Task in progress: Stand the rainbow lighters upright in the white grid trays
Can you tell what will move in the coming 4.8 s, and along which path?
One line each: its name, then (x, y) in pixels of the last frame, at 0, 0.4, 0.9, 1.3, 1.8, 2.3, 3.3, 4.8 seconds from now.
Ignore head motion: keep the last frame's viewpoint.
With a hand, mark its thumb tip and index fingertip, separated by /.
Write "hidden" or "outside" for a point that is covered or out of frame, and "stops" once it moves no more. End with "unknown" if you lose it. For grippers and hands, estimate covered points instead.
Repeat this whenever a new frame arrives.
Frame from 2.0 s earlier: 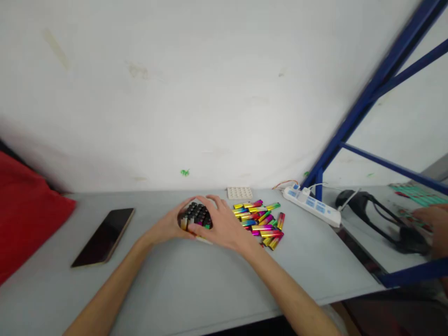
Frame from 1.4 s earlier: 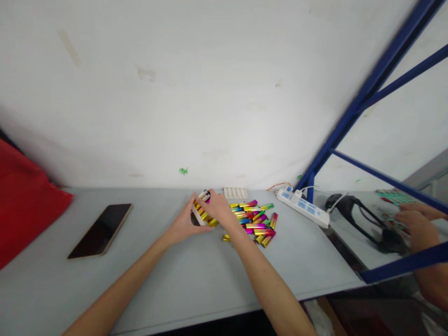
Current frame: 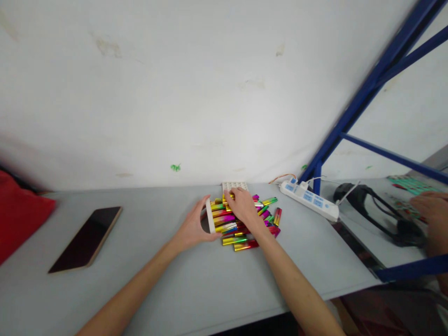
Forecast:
white grid tray: (210, 215) (210, 216) (210, 215) (211, 216) (210, 217) (205, 221) (199, 219) (213, 189)
bunch of rainbow lighters: (224, 217) (223, 216) (218, 217) (219, 218) (223, 219) (215, 222) (209, 219) (229, 221)
right hand: (225, 191)/(228, 198) (240, 196)/(241, 204) (220, 201)/(214, 195) (221, 205)/(221, 207) (231, 201)/(227, 199) (219, 212)/(218, 214) (201, 226)/(201, 225) (246, 187)/(245, 186)

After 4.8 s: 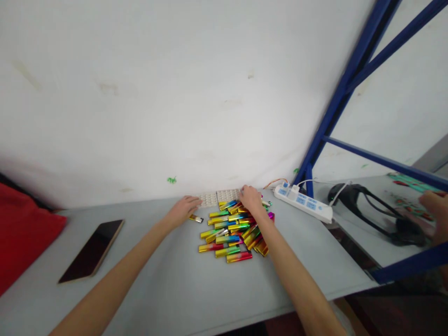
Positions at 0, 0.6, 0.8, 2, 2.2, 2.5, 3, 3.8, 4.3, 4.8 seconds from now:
white grid tray: (207, 199) (209, 198) (208, 198) (197, 199) stops
white grid tray: (229, 195) (229, 194) (229, 196) (228, 191) (219, 193) (197, 208) (175, 230) (186, 237) (195, 239) (199, 237)
blue and gold lighter: hidden hidden hidden (226, 206) (226, 206) (226, 206) (225, 207) (212, 213) (214, 214) (216, 215)
left hand: (198, 209)/(202, 206) (201, 205)/(206, 199) (201, 207)/(206, 199) (197, 212)/(197, 202) (201, 218)/(188, 194) (198, 221)/(191, 200) (166, 241)/(175, 222) (179, 254)/(186, 232) (189, 253)/(192, 232) (186, 258)/(190, 229)
right hand: (240, 194)/(240, 194) (239, 191)/(242, 187) (240, 192)/(242, 190) (242, 187)/(243, 186) (234, 188)/(233, 190) (215, 200)/(213, 202) (229, 211)/(224, 206) (214, 200)/(215, 206) unknown

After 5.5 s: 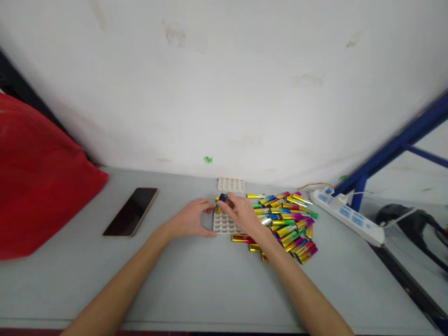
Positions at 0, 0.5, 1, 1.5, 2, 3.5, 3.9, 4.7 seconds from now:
silver and gold lighter: (217, 199) (217, 199) (217, 199) (220, 199) (252, 194) (242, 208) (233, 210) (218, 207)
left hand: (215, 237)/(213, 217) (214, 235)/(211, 217) (212, 234)/(211, 216) (208, 232)/(207, 216) (209, 227)/(207, 213) (215, 227)/(214, 212) stops
right hand: (211, 202)/(226, 211) (209, 210)/(226, 213) (224, 201)/(228, 198) (229, 202)/(231, 201) (261, 183)/(259, 185) (234, 204)/(244, 216) (229, 200)/(233, 213) (210, 207)/(220, 208)

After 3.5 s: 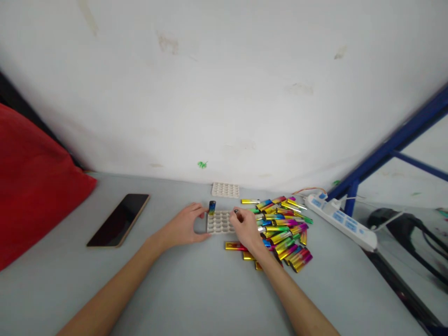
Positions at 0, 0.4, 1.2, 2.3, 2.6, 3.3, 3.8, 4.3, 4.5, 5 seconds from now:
white grid tray: (223, 222) (219, 223) (216, 224) (223, 221) (223, 221) (223, 222) (221, 222) (216, 226) (214, 226) (225, 219)
silver and gold lighter: (236, 214) (227, 215) (212, 213) (214, 208) stops
red and gold lighter: (237, 246) (237, 246) (237, 246) (242, 207) (242, 213) (244, 220) (236, 214) (219, 214) (215, 215) (212, 212)
right hand: (227, 210)/(238, 222) (222, 206)/(227, 219) (204, 213)/(214, 214) (242, 202)/(236, 213) (234, 205)/(238, 215) (238, 200)/(242, 228) (232, 204)/(225, 217) (211, 216)/(212, 218) (208, 217)/(211, 216) (257, 208)/(255, 207)

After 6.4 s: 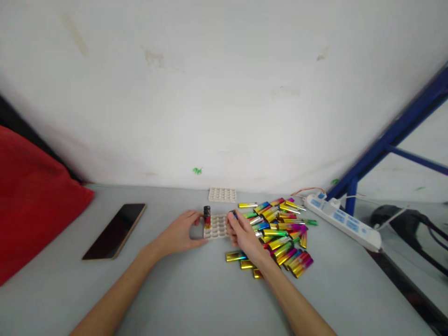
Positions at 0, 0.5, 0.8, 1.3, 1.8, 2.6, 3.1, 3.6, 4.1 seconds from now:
blue and gold lighter: (234, 216) (225, 220) (220, 223) (213, 225) (206, 226) stops
silver and gold lighter: hidden hidden hidden hidden hidden hidden (275, 205) (238, 216) (232, 222)

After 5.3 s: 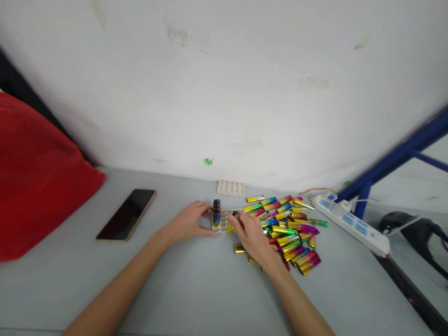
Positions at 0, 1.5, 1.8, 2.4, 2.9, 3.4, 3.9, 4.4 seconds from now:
silver and gold lighter: (232, 222) (215, 223) stops
red and gold lighter: (271, 263) (271, 263) (276, 276) (269, 219) (242, 205) (240, 206) (228, 207) (223, 207)
right hand: (227, 214)/(231, 227) (277, 260)/(269, 258) (278, 277)/(273, 271) (269, 203)/(263, 214) (232, 197)/(238, 214) (231, 201)/(234, 213) (223, 205)/(227, 213) (216, 212)/(221, 209)

